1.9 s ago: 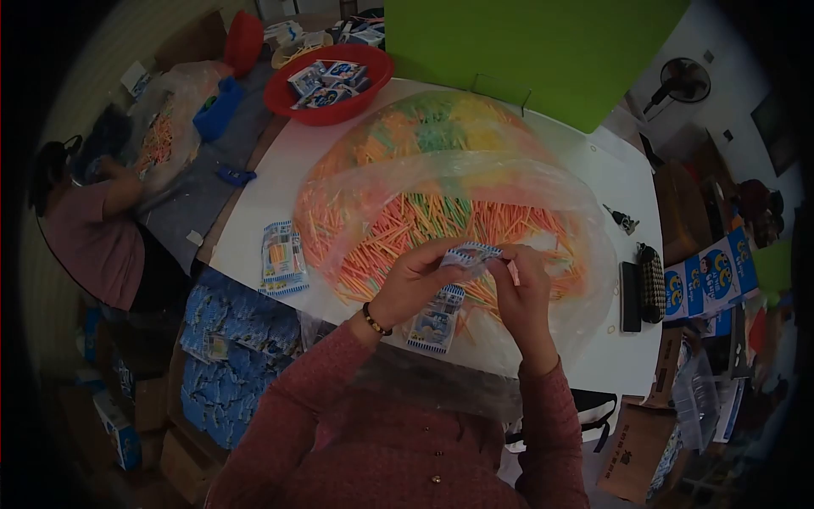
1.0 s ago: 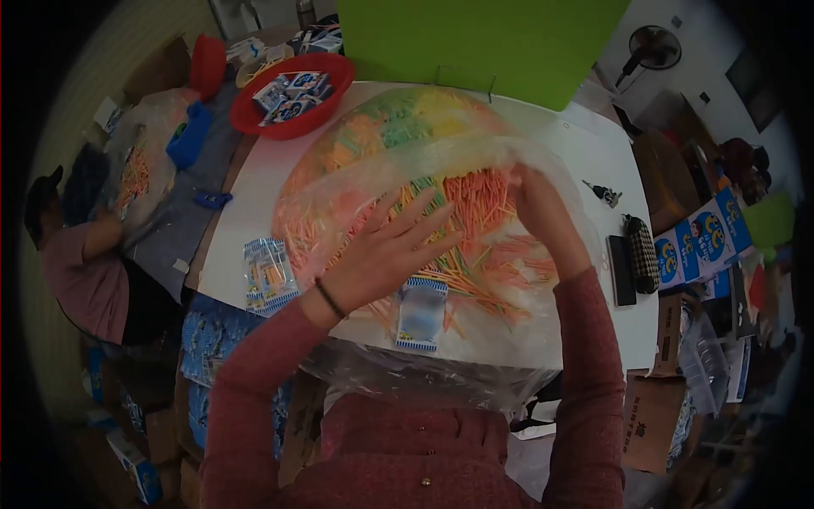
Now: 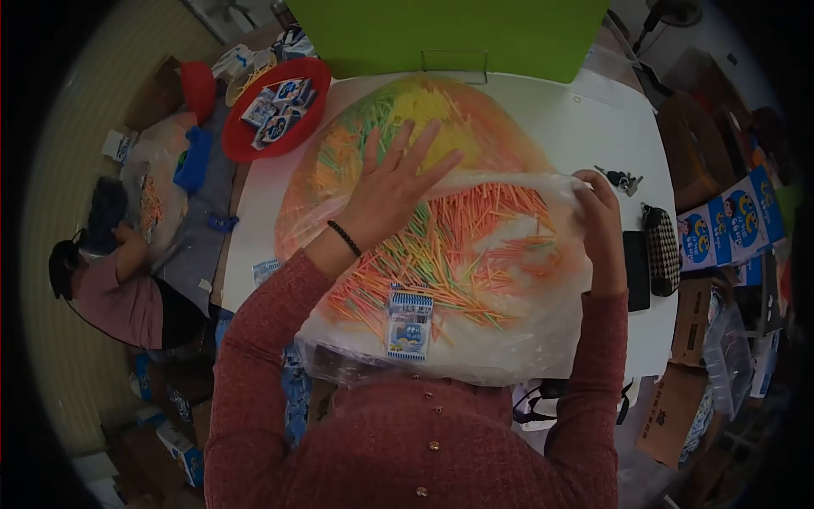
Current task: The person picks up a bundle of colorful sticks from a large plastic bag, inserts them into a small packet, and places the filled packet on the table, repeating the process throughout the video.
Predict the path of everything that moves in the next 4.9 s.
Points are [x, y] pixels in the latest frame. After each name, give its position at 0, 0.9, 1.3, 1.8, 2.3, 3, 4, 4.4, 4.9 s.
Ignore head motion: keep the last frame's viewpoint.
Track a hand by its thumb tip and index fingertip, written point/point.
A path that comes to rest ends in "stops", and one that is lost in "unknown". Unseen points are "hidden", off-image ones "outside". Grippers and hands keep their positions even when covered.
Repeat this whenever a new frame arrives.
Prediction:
large clear plastic bag of colorful sticks: [432, 223] [429, 249] [439, 223] [428, 212] [440, 222] stops
small blue-striped packet: [410, 324] [410, 322] [411, 329] [404, 317] [408, 314] [367, 311] [376, 296] [393, 293] [405, 275]
bundle of colorful sticks: hidden hidden hidden hidden hidden hidden [447, 263] [443, 264] [473, 240]
left hand: [415, 192]/[444, 143] [403, 333]/[386, 322] [413, 347]/[411, 304] [406, 339]/[403, 297] [406, 332]/[385, 319] [368, 319]/[367, 303] [362, 294]/[370, 282] [378, 290]/[388, 277] [389, 268]/[404, 259]
right hand: [572, 188]/[566, 181] [417, 369]/[411, 347] [548, 332]/[539, 317] [490, 315]/[483, 314] [474, 377]/[466, 360] [401, 273]/[422, 254] [427, 271]/[434, 248] [441, 262]/[438, 246] [462, 237]/[465, 222]

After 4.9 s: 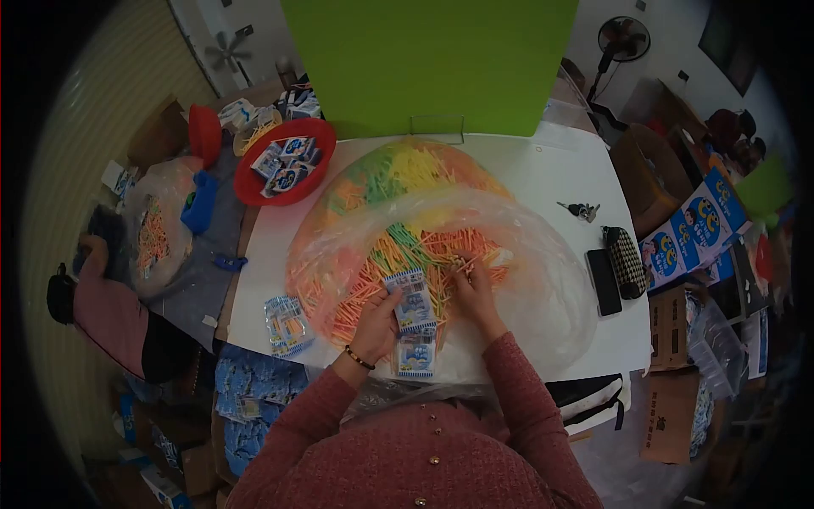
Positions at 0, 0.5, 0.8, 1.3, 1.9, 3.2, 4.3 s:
small blue-striped packet: [410, 300] [407, 294] [408, 300] [413, 301] [421, 309] [404, 301] [286, 321]
bundle of colorful sticks: [463, 268] [482, 255] [485, 263] [486, 267] [436, 281] [399, 300] hidden
left hand: [398, 291]/[409, 284] [397, 292]/[411, 283] [395, 292]/[409, 288] [401, 299]/[409, 295] [412, 311]/[418, 307] [399, 311]/[397, 280] [415, 349]/[393, 341]
right hand: [454, 266]/[456, 254] [479, 258]/[475, 248] [478, 262]/[473, 253] [476, 268]/[471, 259] [442, 275]/[427, 272] [420, 300]/[419, 293] [433, 275]/[457, 277]

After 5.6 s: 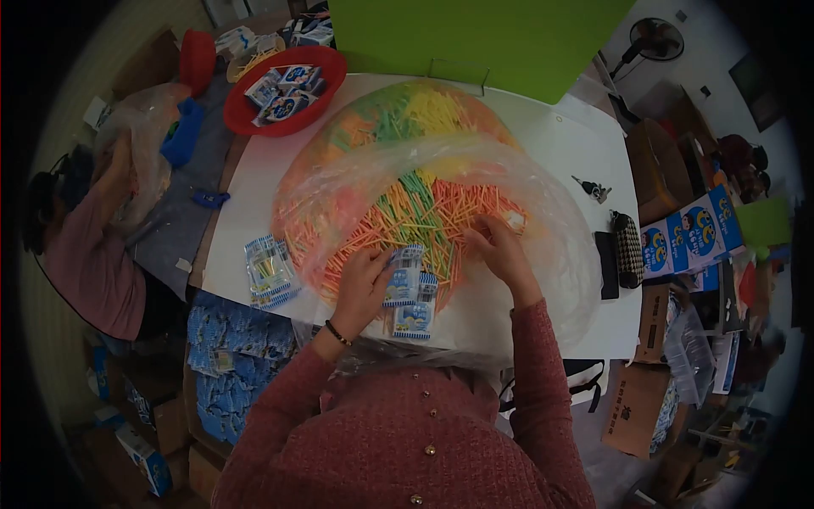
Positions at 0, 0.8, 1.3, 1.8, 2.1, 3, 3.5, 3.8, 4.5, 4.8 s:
small blue-striped packet: [403, 275] [399, 269] [404, 256] [449, 255] [419, 250] [418, 228] [432, 231] [417, 251] [416, 273] [424, 272]
bundle of colorful sticks: [476, 234] [469, 235] [496, 224] [493, 232] [492, 229] [488, 238] [474, 234] [486, 251] [452, 263] [453, 251]
left hand: [389, 270]/[390, 251] [385, 265]/[378, 275] [389, 242]/[405, 239] [437, 236]/[451, 236] [414, 233]/[425, 230] [399, 228]/[402, 210] [420, 222]/[434, 220] [405, 243]/[415, 245] [412, 282]/[418, 263] [417, 276]/[428, 260]
right hand: [469, 234]/[477, 225] [462, 240]/[462, 229] [494, 214]/[487, 210] [485, 223]/[475, 221] [485, 229]/[482, 224] [481, 239]/[480, 233] [462, 233]/[455, 231] [487, 243]/[478, 242] [440, 263]/[432, 271] [441, 251]/[432, 258]

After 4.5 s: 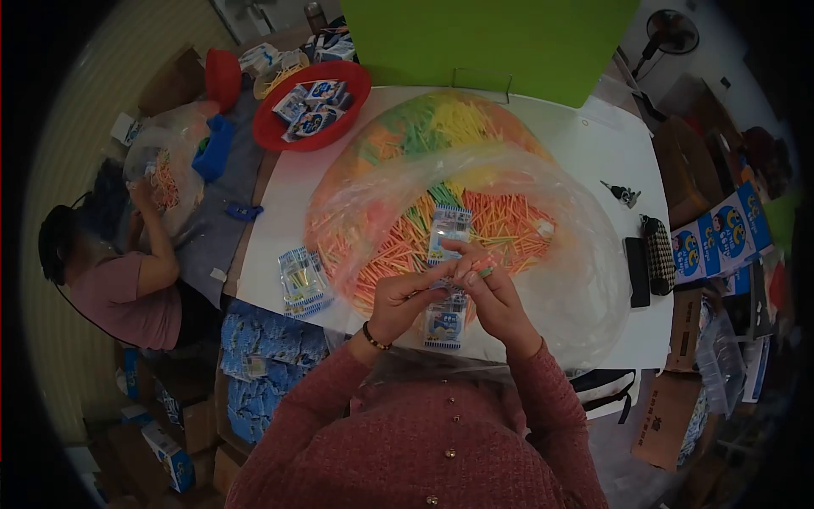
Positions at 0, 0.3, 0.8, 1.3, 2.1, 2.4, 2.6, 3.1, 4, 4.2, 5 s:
small blue-striped packet: [444, 284] [453, 283] [451, 288] [443, 277] [444, 264] [428, 272] [426, 280] [428, 278] [418, 285] [414, 277] [408, 272]
bundle of colorful sticks: [478, 274] [480, 262] [486, 273] [449, 259] [441, 263] hidden hidden hidden hidden hidden [406, 275]
left hand: [440, 292]/[446, 274] [445, 286]/[456, 271] [449, 298]/[452, 294] [440, 284]/[450, 269] [441, 282]/[442, 253] [430, 283]/[432, 264] [431, 288]/[434, 267] [424, 281]/[425, 270] [424, 288]/[425, 270] [423, 288]/[425, 270] [397, 257]/[410, 256]
right hand: [466, 274]/[459, 282] [468, 262]/[459, 269] [483, 269]/[474, 271] [451, 285]/[450, 243] [455, 273]/[461, 248] [460, 276]/[458, 256] [467, 284]/[453, 273] [465, 283]/[467, 278] [441, 276]/[431, 269] [443, 267]/[436, 258] [453, 250]/[447, 243]

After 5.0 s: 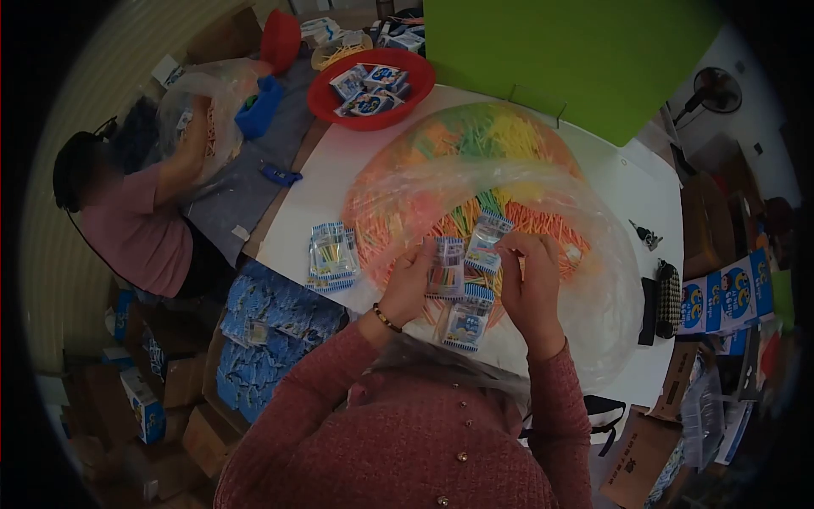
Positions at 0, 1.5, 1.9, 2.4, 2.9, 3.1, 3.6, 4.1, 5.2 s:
small blue-striped packet: [444, 267] [339, 253] stops
small blue-striped packet: [488, 242] [488, 242] [489, 237] [472, 234] [454, 259] [457, 268] [450, 267] [465, 277] [471, 273]
bundle of colorful sticks: hidden hidden hidden hidden hidden [497, 225] [535, 245] [538, 250] [542, 249]
left hand: [440, 251]/[451, 253] [336, 229]/[328, 211] [488, 248]/[473, 230] [476, 230]/[467, 216] [451, 247]/[459, 244] [451, 259]/[460, 255] [440, 257]/[453, 253] [455, 267]/[470, 262] [470, 276]/[475, 276]
right hand: [504, 253]/[502, 245] [550, 294]/[551, 284] [550, 305]/[549, 303] [554, 270]/[544, 245] [499, 249]/[516, 233] [484, 239]/[495, 232] [518, 247]/[516, 239] [544, 241]/[535, 235] [549, 245]/[535, 245]

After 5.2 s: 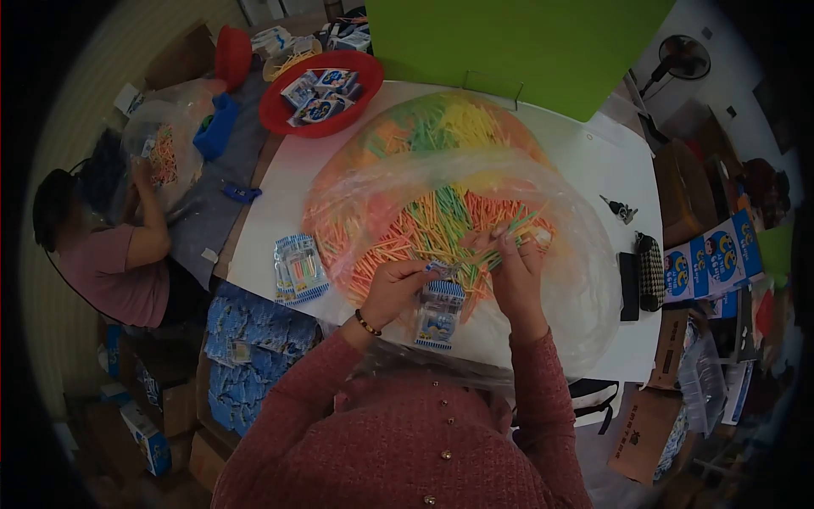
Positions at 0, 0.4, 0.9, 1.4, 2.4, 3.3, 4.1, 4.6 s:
small blue-striped packet: [432, 271] [439, 265] [426, 261] [432, 258] [439, 260] [439, 249] [409, 259] [426, 267]
bundle of colorful sticks: [500, 239] [486, 232] [493, 230] [486, 221] [473, 230] [443, 246] [409, 258] [427, 266]
left hand: [432, 274]/[437, 273] [439, 270]/[445, 270] [422, 261]/[430, 262] [424, 256]/[433, 256] [434, 263]/[440, 264] [426, 237]/[442, 230] [418, 262]/[414, 231] [434, 278]/[439, 251]
right hand: [507, 234]/[492, 236] [480, 230]/[469, 235] [486, 230]/[485, 225] [481, 219]/[480, 211] [472, 222]/[467, 222] [449, 258]/[456, 212] [470, 260]/[467, 249] [484, 248]/[481, 239]

